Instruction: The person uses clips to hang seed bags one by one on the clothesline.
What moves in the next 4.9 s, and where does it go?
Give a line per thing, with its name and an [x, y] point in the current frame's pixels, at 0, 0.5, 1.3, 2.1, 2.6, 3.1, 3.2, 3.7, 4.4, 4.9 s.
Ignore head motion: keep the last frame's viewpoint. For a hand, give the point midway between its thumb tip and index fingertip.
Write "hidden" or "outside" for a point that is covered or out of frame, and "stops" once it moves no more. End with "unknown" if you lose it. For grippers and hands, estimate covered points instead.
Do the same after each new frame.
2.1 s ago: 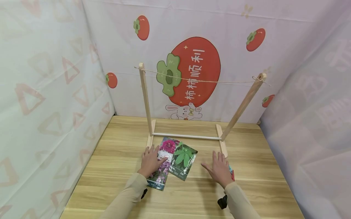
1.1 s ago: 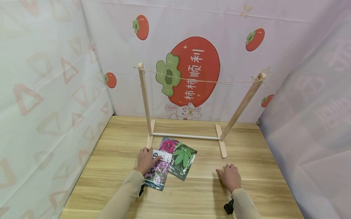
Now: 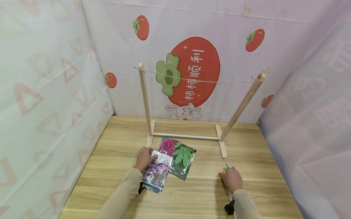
purple flower seed packet: [157, 172] [157, 172] [157, 172] [158, 168] [161, 162] [162, 157] [162, 156] [161, 150] [162, 141] [162, 135]
yellow clothespin: [223, 172] [222, 172] [222, 171] [223, 167] [225, 158] [224, 152] [223, 151] [223, 146] [221, 138] [221, 131]
left hand: [155, 155] [156, 155] [154, 156] [155, 151] [156, 147] [155, 140] [155, 140] [154, 135] [153, 126] [154, 120]
right hand: [224, 178] [224, 179] [222, 177] [222, 169] [223, 159] [224, 149] [223, 149] [224, 143] [222, 136] [222, 130]

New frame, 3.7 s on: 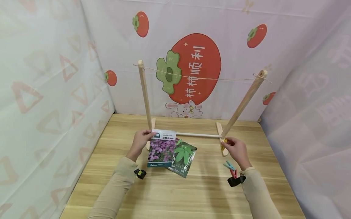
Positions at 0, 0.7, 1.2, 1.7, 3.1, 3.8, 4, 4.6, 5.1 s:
purple flower seed packet: [162, 148] [162, 139] [163, 133] [163, 128] [161, 112] [163, 105] [164, 103] [165, 99] [166, 97]
yellow clothespin: [224, 144] [222, 136] [222, 129] [221, 122] [205, 100] [196, 88] [194, 80] [185, 71] [174, 67]
left hand: [154, 133] [154, 124] [154, 118] [153, 113] [149, 97] [151, 88] [152, 85] [155, 80] [155, 79]
right hand: [224, 141] [223, 135] [222, 128] [221, 120] [206, 97] [197, 85] [195, 77] [185, 66] [174, 59]

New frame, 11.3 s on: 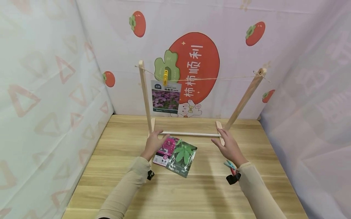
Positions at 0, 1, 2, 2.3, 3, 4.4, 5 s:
left hand: [166, 133] [164, 143] [164, 150] [164, 152] [165, 152] [160, 149] [160, 147]
right hand: [215, 134] [225, 149] [229, 160] [230, 162] [230, 167] [227, 165] [227, 166]

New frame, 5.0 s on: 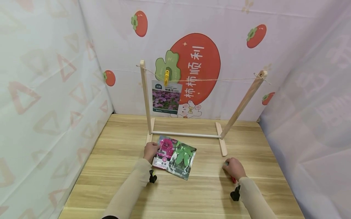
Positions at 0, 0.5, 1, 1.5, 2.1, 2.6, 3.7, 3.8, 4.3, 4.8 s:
pink flower seed packet: [165, 153] [163, 149] [162, 146] [161, 145] [162, 144] [164, 143] [171, 141] [172, 140] [176, 139] [179, 137]
light blue clothespin: [227, 163] [227, 161] [227, 160] [225, 160] [225, 159] [226, 157] [225, 148] [224, 145] [224, 138] [224, 133]
left hand: [159, 147] [157, 143] [155, 140] [154, 139] [154, 139] [156, 137] [163, 135] [165, 134] [168, 132] [170, 130]
right hand: [225, 168] [226, 164] [224, 162] [223, 162] [223, 161] [224, 158] [223, 149] [223, 147] [223, 139] [223, 133]

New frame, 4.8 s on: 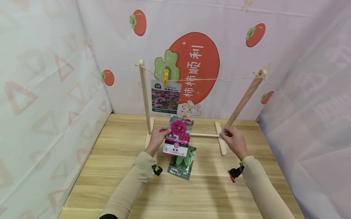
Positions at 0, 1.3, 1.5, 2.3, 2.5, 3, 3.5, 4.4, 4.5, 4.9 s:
pink flower seed packet: [178, 136] [184, 129] [185, 127] [188, 120] [188, 118] [190, 115] [192, 112] [195, 105] stops
light blue clothespin: [223, 132] [225, 118] [226, 115] [226, 107] [225, 105] [223, 101] [221, 92] [213, 76] [211, 73] [202, 72]
left hand: [170, 129] [175, 122] [176, 120] [177, 113] [177, 112] [179, 109] [180, 106] [184, 101] stops
right hand: [222, 133] [224, 118] [225, 116] [226, 106] [226, 104] [224, 99] [222, 89] [213, 71] [212, 69] [203, 66]

